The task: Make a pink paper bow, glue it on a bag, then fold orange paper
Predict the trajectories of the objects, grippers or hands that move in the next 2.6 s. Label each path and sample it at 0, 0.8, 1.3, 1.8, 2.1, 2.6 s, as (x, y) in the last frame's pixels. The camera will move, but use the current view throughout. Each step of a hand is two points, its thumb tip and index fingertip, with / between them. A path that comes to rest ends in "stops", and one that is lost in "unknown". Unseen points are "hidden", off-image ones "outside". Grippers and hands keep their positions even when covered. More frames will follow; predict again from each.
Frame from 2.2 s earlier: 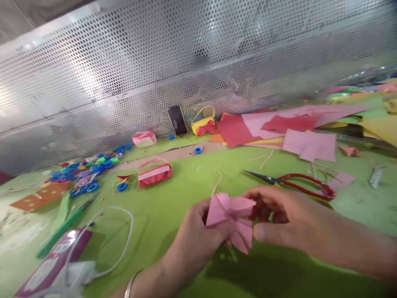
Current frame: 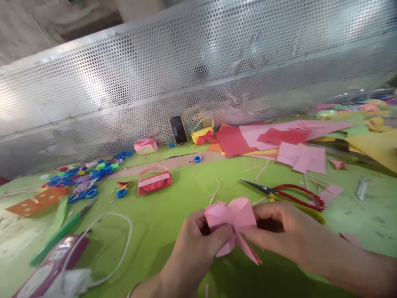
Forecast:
pink folded paper bow: (233, 225) (233, 229) (232, 240) (226, 228) (224, 226) (223, 223)
left hand: (241, 229)/(235, 232) (244, 237)/(245, 223) (247, 230)/(253, 237) (239, 223)/(241, 221) (236, 218)/(237, 218) (232, 214)/(233, 215)
right hand: (241, 232)/(248, 242) (237, 227)/(243, 235) (254, 250)/(247, 231) unknown

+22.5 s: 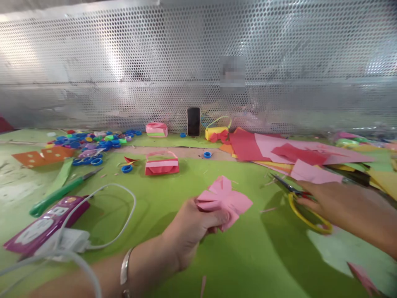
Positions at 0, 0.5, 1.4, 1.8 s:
pink folded paper bow: (224, 202) (239, 228) (230, 219) (231, 223)
scissors with red and yellow handles: (301, 202) (318, 200) stops
left hand: (237, 217)/(228, 211) (252, 232)/(245, 235) (249, 218)/(242, 218) (250, 222)/(242, 229)
right hand: (299, 193)/(293, 186) (253, 235)/(261, 250) (251, 228)/(260, 244) (249, 237)/(258, 250)

